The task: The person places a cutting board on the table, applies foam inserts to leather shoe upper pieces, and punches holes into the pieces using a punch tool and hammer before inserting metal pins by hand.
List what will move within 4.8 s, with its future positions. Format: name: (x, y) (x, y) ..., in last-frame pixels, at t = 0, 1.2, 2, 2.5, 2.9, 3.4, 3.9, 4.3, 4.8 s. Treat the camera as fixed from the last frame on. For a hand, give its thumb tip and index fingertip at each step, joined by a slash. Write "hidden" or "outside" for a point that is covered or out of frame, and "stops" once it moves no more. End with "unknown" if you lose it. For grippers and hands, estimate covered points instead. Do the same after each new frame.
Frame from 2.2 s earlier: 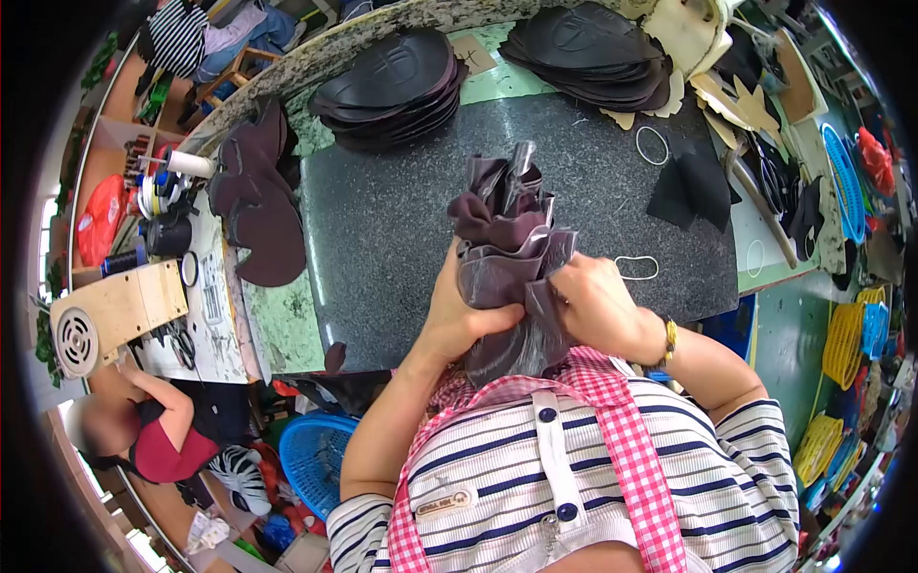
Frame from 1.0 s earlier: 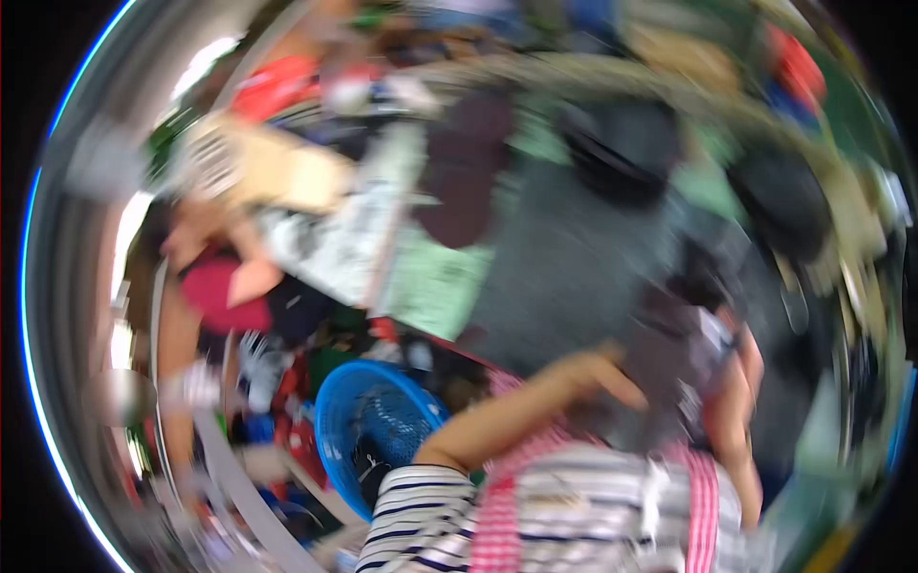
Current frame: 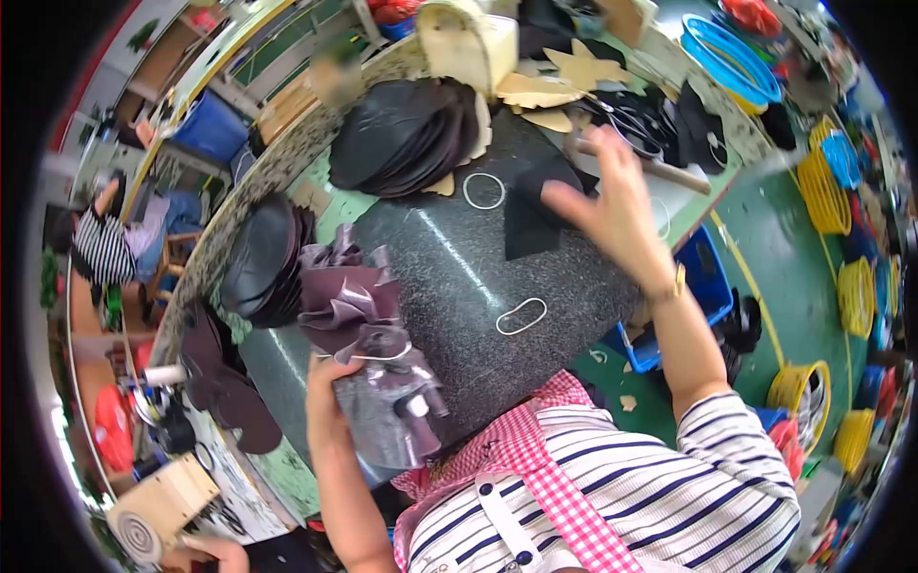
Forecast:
bundle of maroon leather scraps: (367, 344) (580, 90) (622, 51) stops
wooden-handled hammer: (638, 162) (638, 162) (638, 162) (609, 166) (639, 155) (719, 123) (712, 245) (446, 300) (548, 200)
white cutting board: (653, 201) (653, 201) (627, 187) (627, 174) (613, 170) (639, 132) (567, 246) (379, 424) (368, 421)
left hand: (356, 358)/(355, 320) (563, 70)/(570, 84) (564, 87)/(542, 80) (547, 97)/(522, 94) (547, 102)/(523, 98) (577, 28)/(562, 25) (335, 127)/(279, 116) (326, 488)/(324, 490) (427, 471)/(375, 451)
right hand: (554, 191)/(590, 136) (634, 141)/(635, 108) (636, 243)/(682, 191) (647, 227)/(670, 230) (664, 226)/(671, 243) (722, 198)/(709, 204) (713, 259)/(691, 281) (479, 387)/(468, 375) (581, 266)/(596, 257)

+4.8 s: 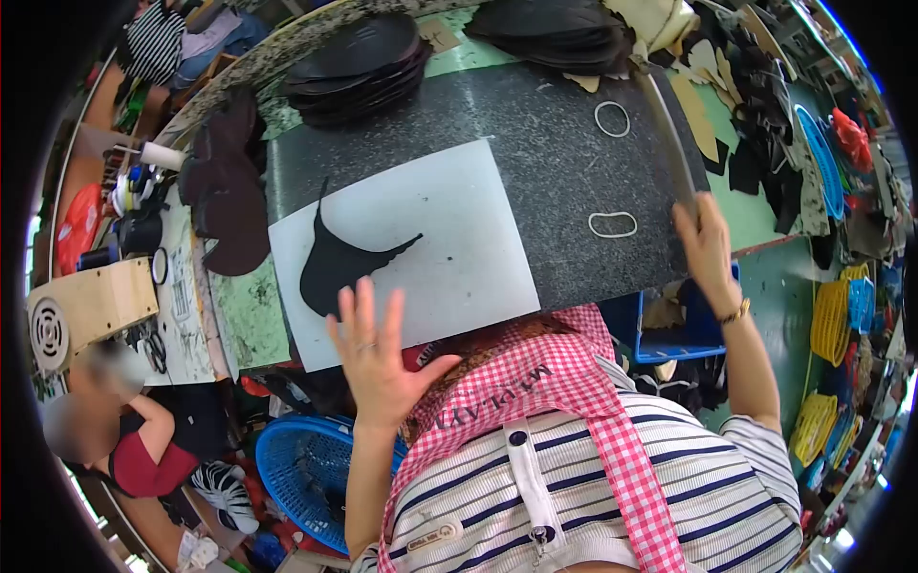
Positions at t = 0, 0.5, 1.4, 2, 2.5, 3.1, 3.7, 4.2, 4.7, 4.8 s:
white cutting board: (404, 255) (412, 249) (402, 260) (452, 246) (472, 244) (495, 229) (490, 241) stops
black fabric piece with two prongs: (337, 266) (337, 266) (431, 197) (629, 149) stops
clear plastic tool container: hidden hidden hidden hidden (737, 29) (742, 16) (506, 146) (467, 179) (465, 172) (467, 192)
clear bag of metal pins: hidden hidden hidden hidden hidden hidden (472, 146) (434, 188) (444, 196) (444, 196)
left hand: (440, 347)/(400, 292) (447, 335)/(432, 288) (430, 162)/(413, 169) (349, 228)/(306, 233) (384, 206)/(347, 205) (394, 209)/(345, 196) (466, 199)/(424, 119) (425, 197)/(397, 179) (465, 250)/(385, 136) (471, 272)/(393, 159)
right hand: (677, 210)/(690, 210) (551, 161)/(551, 149) (659, 287)/(628, 246) (703, 65)/(699, 50) (746, 53)/(756, 41) (749, 37)/(755, 37) (583, 197)/(577, 187) (562, 180)/(554, 158) (630, 97)/(621, 93) (587, 150)/(579, 163)

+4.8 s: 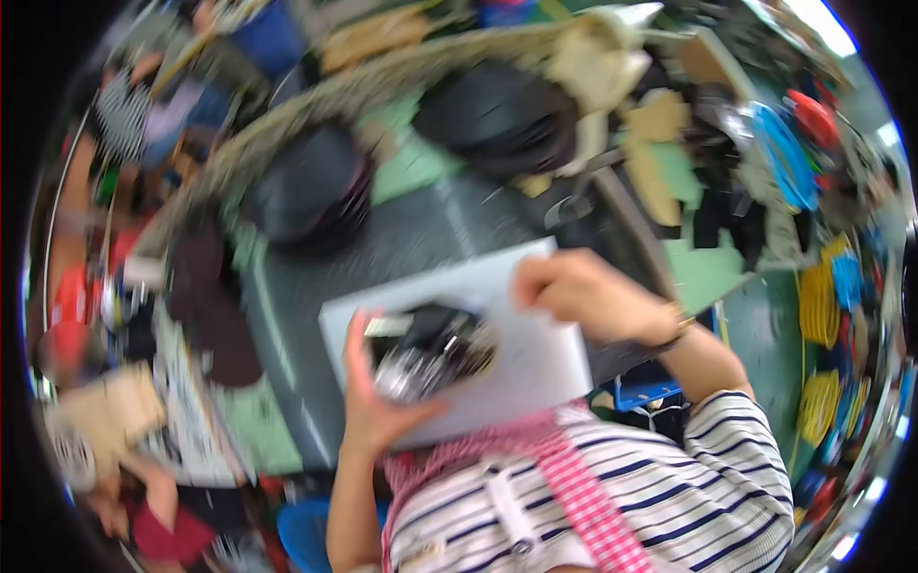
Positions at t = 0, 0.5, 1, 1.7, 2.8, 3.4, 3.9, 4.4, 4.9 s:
wooden-handled hammer: (625, 215) (625, 215) (625, 215) (625, 215) (472, 347) (469, 295) (488, 296) (542, 329) (563, 330)
clear plastic tool container: (430, 352) (698, 160) (679, 70) stops
clear bag of metal pins: (409, 372) (744, 151) hidden hidden hidden hidden hidden hidden hidden
metal hole punch: hidden hidden hidden hidden (380, 324) (392, 317) (384, 314) (362, 309) (384, 292)
black leather shoe upper: (304, 175) (304, 175) (304, 175) (293, 180) (437, 372) stops
left hand: (446, 410)/(360, 313) (488, 308)/(424, 226) (460, 311)/(447, 265) (313, 239)/(288, 202) (388, 334)/(384, 330) (401, 323)/(392, 322) (396, 321)/(392, 323) (376, 312)/(375, 316) (393, 270)/(389, 261)
right hand: (534, 304)/(529, 311) (731, 201)/(738, 226) (700, 79)/(694, 86) (607, 203)/(631, 179) (497, 367)/(505, 343) (469, 345)/(447, 311) (493, 330)/(511, 309) (550, 348)/(557, 326) (697, 83)/(696, 75)

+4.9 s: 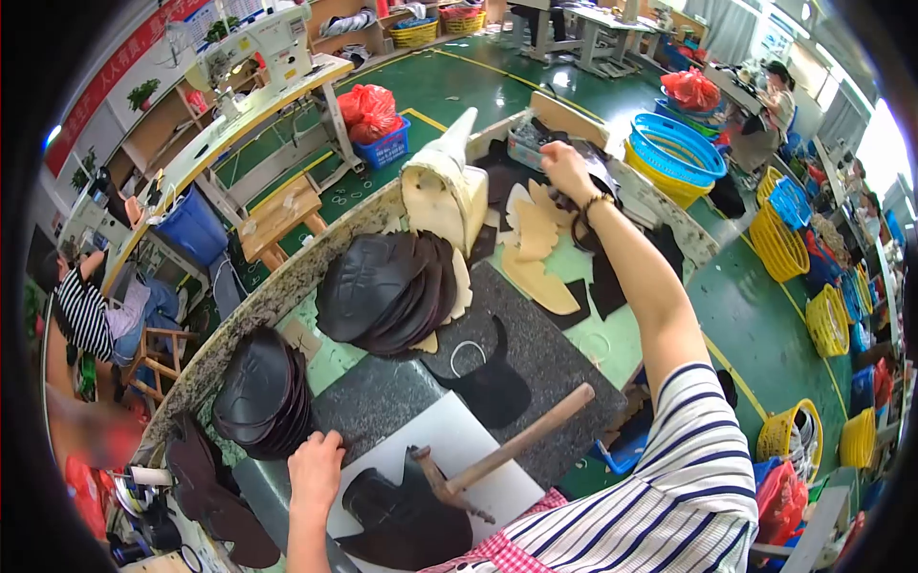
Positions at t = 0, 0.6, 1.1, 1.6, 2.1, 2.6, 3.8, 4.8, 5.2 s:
clear bag of metal pins: hidden (552, 109) (342, 414) (346, 411) (371, 399) (352, 416) stops
metal hole punch: (342, 470) (354, 448) stops
white rubber band: hidden hidden hidden (414, 260) (498, 317) stops
left hand: (341, 453)/(335, 447) (338, 459)/(323, 444) (373, 423)/(366, 407) (351, 438)/(345, 427) (362, 425)/(345, 401) (329, 419)/(320, 403) (395, 563)/(394, 559) (357, 509)/(335, 501) (377, 533)/(366, 511)
right hand: (544, 159)/(542, 150) (548, 110)/(554, 96) (353, 397)/(333, 386) (417, 282)/(424, 277) (395, 400)/(374, 377) (401, 407)/(386, 401) (404, 559)/(396, 556) (396, 517)/(390, 513) (380, 524)/(366, 505)

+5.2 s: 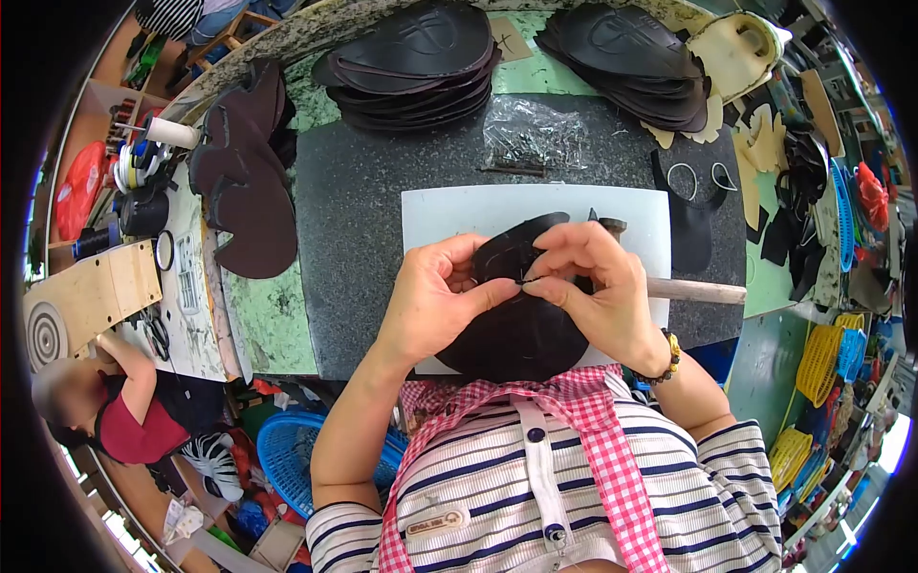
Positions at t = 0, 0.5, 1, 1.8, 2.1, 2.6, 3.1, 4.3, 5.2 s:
wooden-handled hammer: (671, 288) (671, 288) (671, 288) (671, 288) (671, 288) (671, 288) (671, 288) (674, 249) (653, 174)
metal hole punch: (514, 170) (514, 170) (514, 170) (514, 170) (514, 170) (514, 170) (514, 170) (497, 118) (462, 227)
black leather shoe upper: (514, 308) (517, 325) (512, 338) (521, 290) (492, 282) (475, 254) (319, 283) stops
black leather shoe upper: (410, 43) (410, 43) (410, 43) (410, 43) (410, 43) (410, 43) (400, 50) (513, 290) (513, 290)
left hand: (515, 292)/(514, 254) (510, 330)/(513, 296) (516, 361)/(511, 329) (457, 362)/(474, 344) (476, 369)/(484, 382) (469, 395)/(478, 398) (256, 263)/(231, 250) (495, 157)/(494, 152) (479, 229)/(473, 223)
right hand: (538, 282)/(544, 245) (540, 320)/(561, 269) (539, 347)/(567, 299) (590, 339)/(569, 353) (523, 335)/(488, 351) (498, 339)/(487, 339) (436, 90)/(422, 50) (674, 275)/(677, 253) (614, 235)/(590, 181)

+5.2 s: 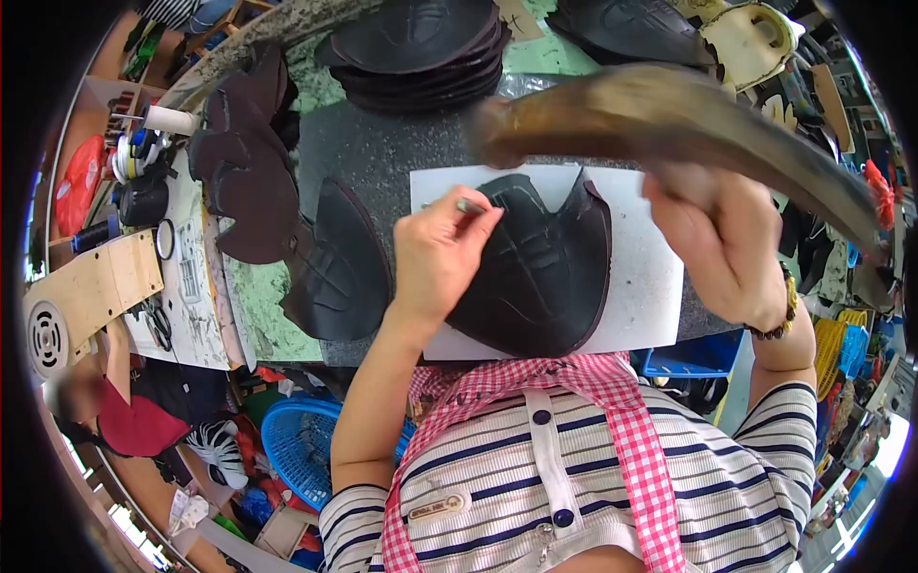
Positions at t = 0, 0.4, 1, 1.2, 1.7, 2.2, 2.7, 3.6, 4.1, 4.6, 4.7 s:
wooden-handled hammer: (681, 158) (610, 198) (550, 11) (411, 10) (686, 325) (594, 83) (567, 34) (620, 76) (704, 76) (754, 212) (762, 211)
metal hole punch: (473, 208) (464, 196) (448, 266) hidden hidden hidden hidden (456, 193) (453, 190) (624, 141) (616, 142)
black leather shoe upper: (534, 269) (534, 269) (532, 271) (420, 282) (335, 257) stops
black leather shoe upper: (413, 32) (413, 32) (413, 32) (382, 37) (633, 225) (637, 250) stops
black leather shoe upper: hidden hidden hidden hidden (390, 24) (376, 50) (491, 256) (502, 266) stops
left hand: (491, 210)/(485, 204) (494, 204)/(485, 200) (464, 284)/(450, 271) (376, 315)/(363, 312) (376, 56)/(381, 54) (368, 126)/(364, 95) (479, 352)/(476, 344) (473, 196)/(467, 191) (477, 197)/(473, 195) (643, 162)/(638, 160) (639, 161)/(635, 161)
right hand: (641, 218)/(616, 162) (609, 233)/(608, 208) (536, 88)/(564, 45) (438, 65)/(448, 23) (692, 309)/(677, 270) (536, 113)/(569, 112) (548, 46)/(583, 72) (594, 221)/(575, 154) (650, 155)/(666, 133) (712, 241)/(721, 244) (714, 241)/(723, 244)

